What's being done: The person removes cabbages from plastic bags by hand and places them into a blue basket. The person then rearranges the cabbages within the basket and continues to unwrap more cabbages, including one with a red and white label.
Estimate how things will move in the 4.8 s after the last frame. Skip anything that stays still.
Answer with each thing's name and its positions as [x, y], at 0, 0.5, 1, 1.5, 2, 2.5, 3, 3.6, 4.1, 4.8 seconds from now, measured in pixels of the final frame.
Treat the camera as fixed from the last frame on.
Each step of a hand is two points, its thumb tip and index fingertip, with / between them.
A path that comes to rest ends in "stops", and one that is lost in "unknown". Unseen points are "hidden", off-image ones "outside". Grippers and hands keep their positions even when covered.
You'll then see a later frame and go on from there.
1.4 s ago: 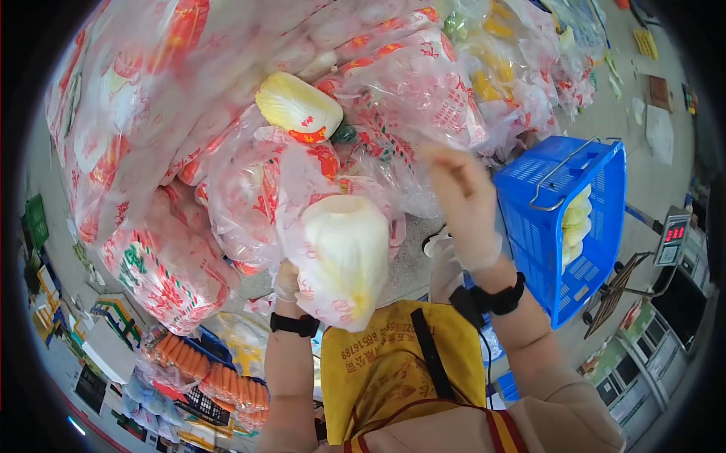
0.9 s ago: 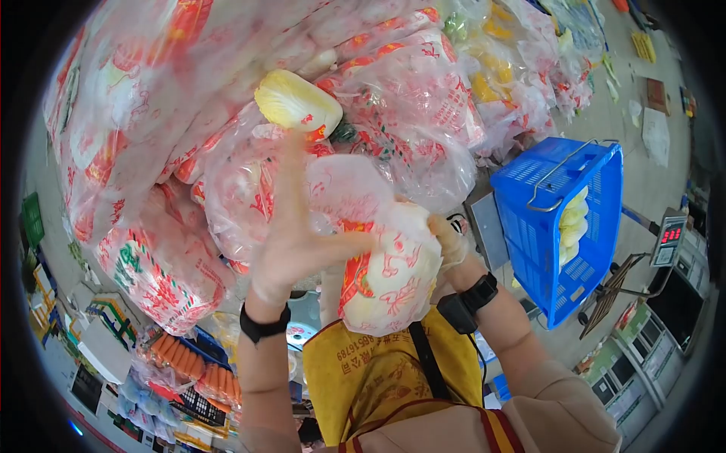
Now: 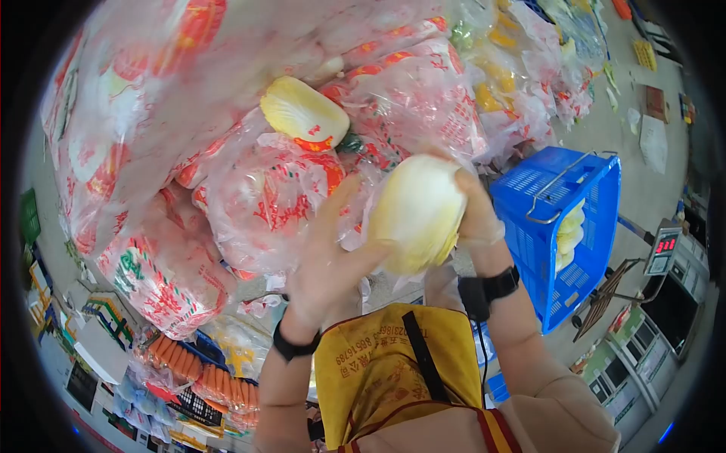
pale napa cabbage: [417, 213] [206, 265] [217, 294] [396, 269] hidden hidden hidden [592, 275] [577, 266] [596, 262]
napa cabbage with red and white label: [304, 113] [284, 107] [327, 107] [480, 156] [581, 246] [611, 277] [570, 248] [579, 261] [578, 264] [547, 249]
small red-printed plastic wrapper: [321, 168] [310, 167] [329, 164] [429, 223] hidden hidden hidden hidden hidden hidden
left hand: [376, 238]/[354, 189] [227, 263]/[255, 244] [198, 277]/[255, 260] [313, 220]/[362, 210] unknown
right hand: [471, 167]/[428, 149] [293, 125]/[324, 72] [333, 118]/[330, 115] [478, 179]/[470, 142] [577, 255]/[566, 234] [606, 276]/[599, 264] [558, 242]/[563, 253] [570, 289]/[561, 287] [573, 276]/[573, 265] [541, 246]/[541, 239]

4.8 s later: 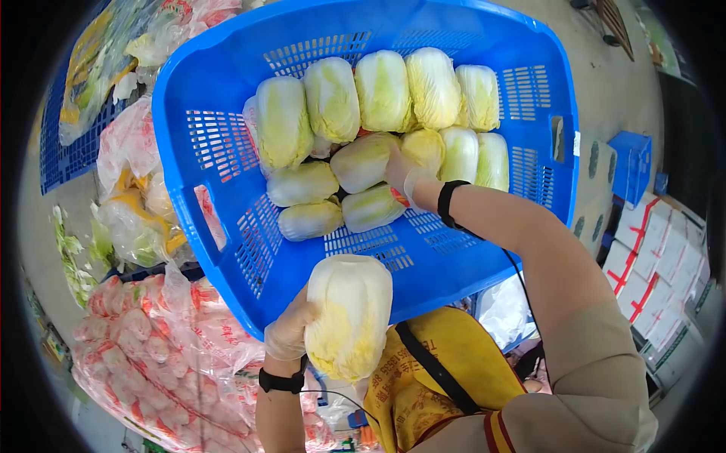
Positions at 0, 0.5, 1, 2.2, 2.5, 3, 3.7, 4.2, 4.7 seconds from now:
pale napa cabbage: [348, 315] [355, 286] [391, 162] outside hidden hidden hidden hidden hidden
left hand: [315, 305]/[343, 277] [323, 265]/[347, 251] [389, 169]/[343, 148] [276, 424]/[260, 440] [276, 419]/[278, 439] [276, 419]/[270, 412] [404, 399]/[405, 393] [381, 421]/[380, 416] [376, 429]/[376, 423]
right hand: [404, 180]/[397, 167] [406, 170]/[438, 134] [449, 155]/[458, 132] outside/[222, 449] [260, 367]/[252, 344] [285, 417]/[290, 415] [219, 447]/[215, 437] [208, 448]/outside [281, 421]/[280, 417]

